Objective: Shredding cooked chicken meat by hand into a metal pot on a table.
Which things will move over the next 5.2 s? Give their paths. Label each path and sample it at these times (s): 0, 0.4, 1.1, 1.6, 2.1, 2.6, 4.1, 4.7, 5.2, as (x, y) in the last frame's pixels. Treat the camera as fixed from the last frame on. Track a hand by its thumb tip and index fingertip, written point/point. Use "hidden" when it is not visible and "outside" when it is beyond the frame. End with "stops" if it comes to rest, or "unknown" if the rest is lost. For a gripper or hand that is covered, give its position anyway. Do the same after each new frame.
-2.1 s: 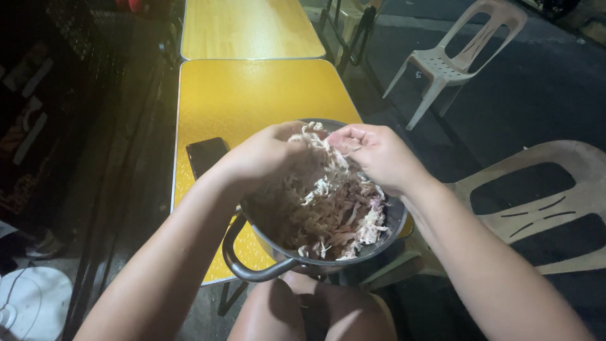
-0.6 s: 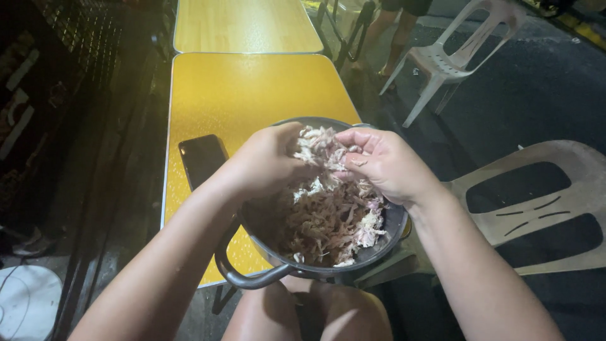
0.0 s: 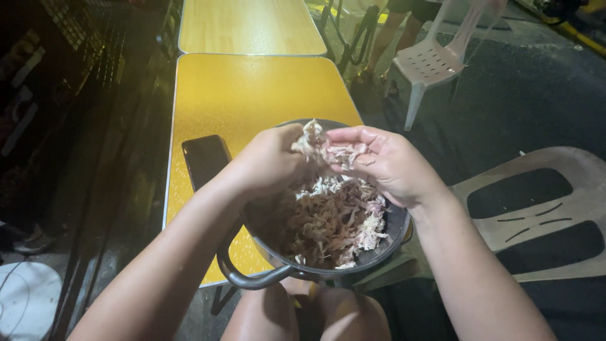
shredded cooked chicken: (322, 148) (323, 155) (318, 168) (299, 164) (299, 161) (299, 159) (331, 145) stops
left hand: (317, 162)/(319, 147) (327, 179)/(325, 158) (303, 172)/(301, 168) (280, 153)/(285, 149) (284, 165)/(284, 150) (282, 164)/(283, 140) (301, 152)/(312, 129) (321, 170)/(321, 134) (312, 163)/(313, 134)
right hand: (344, 163)/(328, 136) (340, 171)/(330, 159) (342, 177)/(327, 158) (320, 201)/(322, 190) (336, 195)/(327, 181) (337, 202)/(334, 191) (345, 163)/(346, 126) (350, 164)/(348, 133) (346, 163)/(348, 149)

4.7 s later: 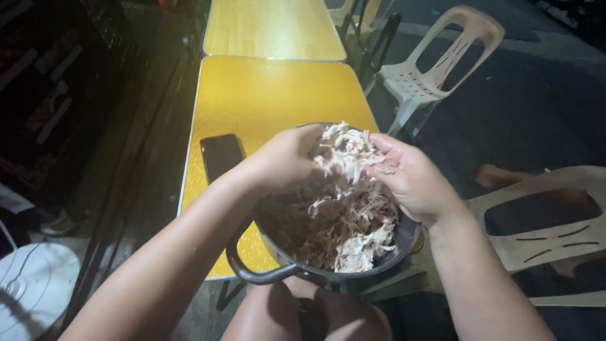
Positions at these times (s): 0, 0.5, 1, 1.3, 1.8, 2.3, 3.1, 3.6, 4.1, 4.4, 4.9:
shredded cooked chicken: (345, 152) (342, 149) (345, 157) (346, 155) (367, 178) (348, 157) (331, 195) (340, 166) (343, 161) (340, 158) (339, 164)
left hand: (331, 171)/(334, 136) (323, 163)/(326, 135) (319, 165)/(324, 137) (316, 174)/(327, 166) (352, 250)/(351, 231) (333, 172)/(350, 142) (320, 184)/(326, 167) (333, 157)/(338, 146) (326, 173)/(332, 150) (314, 159)/(328, 142) (313, 147)/(323, 131)
right hand: (360, 167)/(361, 136) (357, 166)/(360, 151) (352, 171)/(358, 164) (366, 154)/(357, 139) (353, 160)/(359, 140) (357, 163)/(354, 132) (357, 271)/(367, 235) (355, 178)/(344, 167) (346, 159)/(342, 144) (348, 162)/(346, 146) (341, 175)/(339, 166)

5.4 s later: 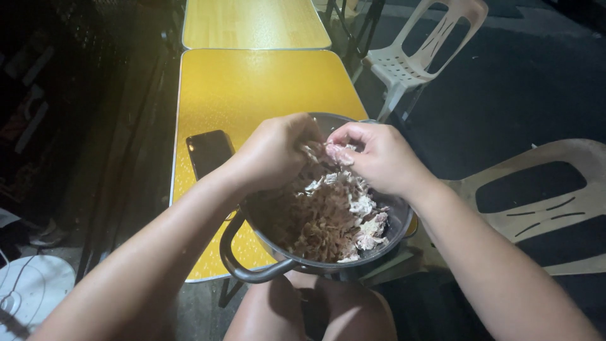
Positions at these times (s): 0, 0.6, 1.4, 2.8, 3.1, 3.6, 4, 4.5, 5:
shredded cooked chicken: (328, 153) (326, 149) (328, 154) (340, 165) (337, 151) (329, 140) (327, 138) (324, 137) (327, 143)
left hand: (314, 151)/(322, 140) (309, 152)/(323, 137) (312, 151)/(314, 141) (327, 171)/(320, 159) (316, 171)/(318, 152) (302, 138)/(307, 118) (307, 141)/(310, 129) (303, 140)/(308, 128) (309, 153)/(321, 129)
right hand: (331, 154)/(326, 146) (344, 141)/(333, 137) (335, 150)/(332, 136) (351, 171)/(344, 155) (356, 131)/(346, 130) (336, 176)/(339, 126) (345, 161)/(337, 142) (362, 133)/(348, 135) (335, 171)/(337, 129)

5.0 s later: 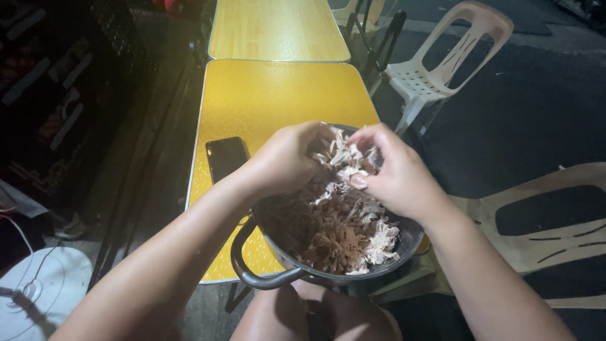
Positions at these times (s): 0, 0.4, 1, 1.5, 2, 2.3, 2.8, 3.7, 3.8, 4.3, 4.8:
shredded cooked chicken: (341, 155) (343, 151) (347, 154) (336, 140) (342, 144) (335, 136) (340, 141) (335, 134) (334, 134) (336, 128) (346, 144)
left hand: (323, 164)/(336, 142) (319, 150)/(328, 137) (345, 182)/(350, 146) (332, 154)/(333, 129) (343, 174)/(345, 134) (333, 162)/(329, 128) (338, 171)/(341, 128) (330, 164)/(326, 136) (330, 163)/(325, 133) (332, 145)/(336, 124) (339, 153)/(341, 142)
right hand: (348, 183)/(352, 142) (363, 173)/(362, 159) (364, 164)/(354, 152) (339, 172)/(345, 148) (347, 162)/(347, 172) (363, 160)/(364, 164) (336, 166)/(348, 175) (359, 160)/(356, 166) (361, 158)/(359, 165) (336, 197)/(337, 193) (350, 168)/(354, 129)

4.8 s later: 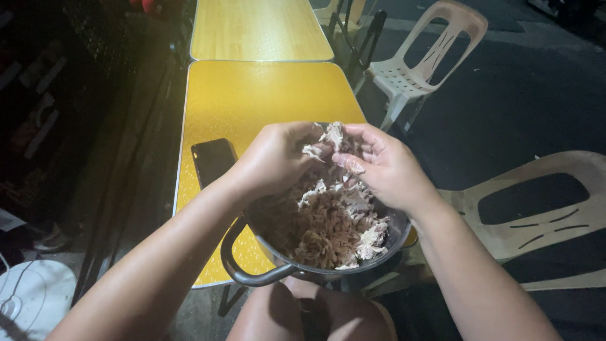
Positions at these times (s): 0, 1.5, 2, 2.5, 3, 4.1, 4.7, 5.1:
shredded cooked chicken: (331, 142) (346, 145) (337, 153) (339, 156) (326, 150) (325, 148) (346, 134) (334, 139)
left hand: (324, 151)/(326, 140) (333, 167)/(340, 150) (317, 168)/(335, 157) (315, 175)/(328, 164) (318, 150)/(322, 139) (317, 171)/(318, 135) (313, 192)/(326, 180) (322, 158)/(329, 150)
right hand: (336, 166)/(338, 127) (355, 140)/(348, 129) (343, 165)/(331, 144) (333, 175)/(329, 144) (339, 182)/(331, 161) (337, 162)/(332, 148) (354, 142)/(353, 130) (343, 152)/(338, 138)

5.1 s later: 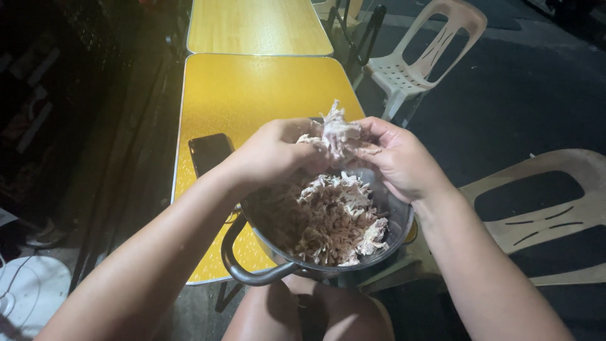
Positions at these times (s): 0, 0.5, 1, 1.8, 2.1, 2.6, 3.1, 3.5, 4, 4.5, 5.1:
shredded cooked chicken: (335, 134) (334, 140) (340, 138) (333, 135) (325, 130) (320, 175) (324, 143) (325, 146) (327, 146) (319, 149) (320, 152)
left hand: (324, 153)/(331, 146) (318, 149)/(321, 141) (332, 159)/(330, 163) (329, 163)/(329, 158) (318, 154)/(314, 146) (310, 160)/(309, 158) (308, 137)/(317, 128) (315, 165)/(325, 145) (314, 164)/(318, 154) (321, 144)/(320, 139) (314, 149)/(319, 141)
right hand: (345, 147)/(340, 133) (339, 154)/(339, 142) (354, 138)/(346, 139) (338, 160)/(336, 138) (331, 163)/(340, 127) (336, 205)/(338, 187) (340, 144)/(335, 138) (330, 134)/(325, 134) (338, 137)/(338, 125) (326, 186)/(318, 170) (334, 198)/(322, 189)

